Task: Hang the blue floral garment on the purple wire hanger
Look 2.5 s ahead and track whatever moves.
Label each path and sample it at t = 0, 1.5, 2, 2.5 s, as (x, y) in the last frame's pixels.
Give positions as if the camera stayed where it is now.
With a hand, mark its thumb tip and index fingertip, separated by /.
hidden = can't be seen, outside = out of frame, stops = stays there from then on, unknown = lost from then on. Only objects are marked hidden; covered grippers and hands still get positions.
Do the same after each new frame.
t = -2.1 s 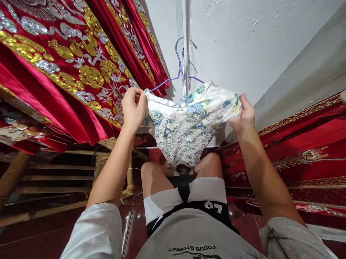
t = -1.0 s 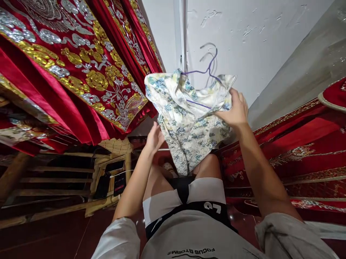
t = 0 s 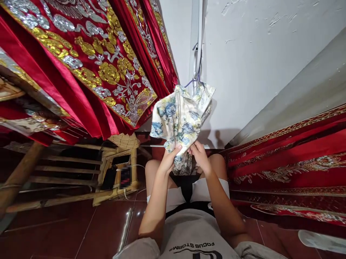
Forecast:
blue floral garment: (181, 122) (192, 122) (189, 122) (201, 141)
left hand: (182, 146)/(181, 141) (196, 102)/(196, 106) (145, 116)/(148, 120) (190, 138)/(192, 142)
right hand: (188, 143)/(188, 149) (196, 103)/(195, 111) (193, 139)/(192, 146) (198, 134)/(194, 140)

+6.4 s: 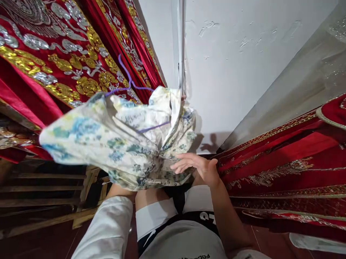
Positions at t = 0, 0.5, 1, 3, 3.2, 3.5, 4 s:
blue floral garment: hidden (163, 137) (169, 134) (172, 126) (178, 128) (183, 130) (183, 140)
right hand: (215, 160)/(174, 157) (204, 154)/(181, 160) (184, 148)/(185, 155) (183, 137)/(184, 142) (180, 151)/(181, 156) (189, 153)/(190, 159) (187, 157)/(190, 163)

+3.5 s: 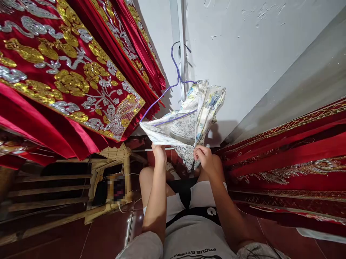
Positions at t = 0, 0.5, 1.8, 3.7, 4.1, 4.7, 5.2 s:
blue floral garment: (187, 126) (187, 137) (176, 150) (192, 133) (190, 124) (132, 178) (182, 129)
purple wire hanger: (177, 92) (177, 92) (177, 92) (179, 90) (170, 78) (144, 144) (207, 93)
left hand: (162, 140)/(160, 135) (169, 150)/(167, 146) (155, 153)/(150, 163) (150, 100)/(151, 97) (151, 95)/(151, 97) (180, 105)/(189, 113) (148, 133)/(161, 138)
right hand: (195, 151)/(196, 157) (192, 155)/(196, 161) (192, 119)/(190, 120) (213, 112)/(205, 117) (236, 88)/(221, 91) (192, 146)/(187, 122) (229, 124)/(236, 114)

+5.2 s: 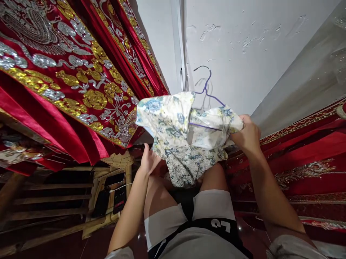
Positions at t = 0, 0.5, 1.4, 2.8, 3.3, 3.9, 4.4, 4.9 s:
blue floral garment: (184, 137) (177, 138) (178, 138) (187, 133) (191, 132) (192, 145) (188, 168) (186, 154)
purple wire hanger: (204, 104) (186, 110) (192, 106) stops
left hand: (152, 140)/(164, 145) (165, 153)/(162, 148) (181, 163)/(176, 154) (191, 152)/(190, 147) (168, 113)/(168, 115) (160, 141)/(160, 143) (186, 150)/(188, 144) (170, 163)/(162, 168)
right hand: (227, 131)/(232, 122) (215, 134)/(221, 117) (184, 165)/(184, 167) (193, 119)/(191, 127) (190, 130)/(191, 136) (200, 156)/(200, 163) (185, 161)/(183, 157) (192, 124)/(192, 124)

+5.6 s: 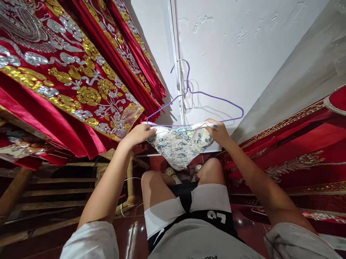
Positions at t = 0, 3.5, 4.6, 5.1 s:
blue floral garment: (181, 144) (174, 140) (183, 128) (182, 132)
left hand: (156, 129)/(148, 135) (167, 164)/(172, 158) (187, 156)/(188, 158) (177, 133)/(177, 122)
right hand: (205, 127)/(206, 130) (184, 157)/(186, 165) (183, 134)/(185, 144) (182, 116)/(182, 124)

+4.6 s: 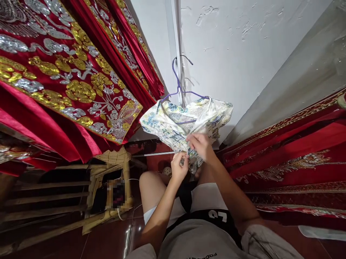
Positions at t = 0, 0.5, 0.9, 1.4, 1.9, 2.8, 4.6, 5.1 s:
blue floral garment: (184, 128) (184, 132) (184, 124) (189, 135) (193, 156) (179, 144) (180, 133) (154, 172)
purple wire hanger: (181, 97) (181, 97) (181, 97) (181, 97) (181, 97) (181, 97) (145, 102) (160, 148)
left hand: (188, 156)/(189, 159) (179, 133)/(178, 121) (144, 106)/(147, 112) (159, 139)/(160, 141) (187, 145)/(191, 139) (152, 140)/(147, 145) (140, 108)/(140, 116) (177, 114)/(183, 123)
right hand: (186, 134)/(187, 144) (185, 115)/(185, 124) (183, 130)/(186, 138) (188, 153)/(191, 161) (189, 151)/(179, 150) (203, 125)/(197, 122) (218, 104)/(199, 105) (204, 135)/(204, 144)

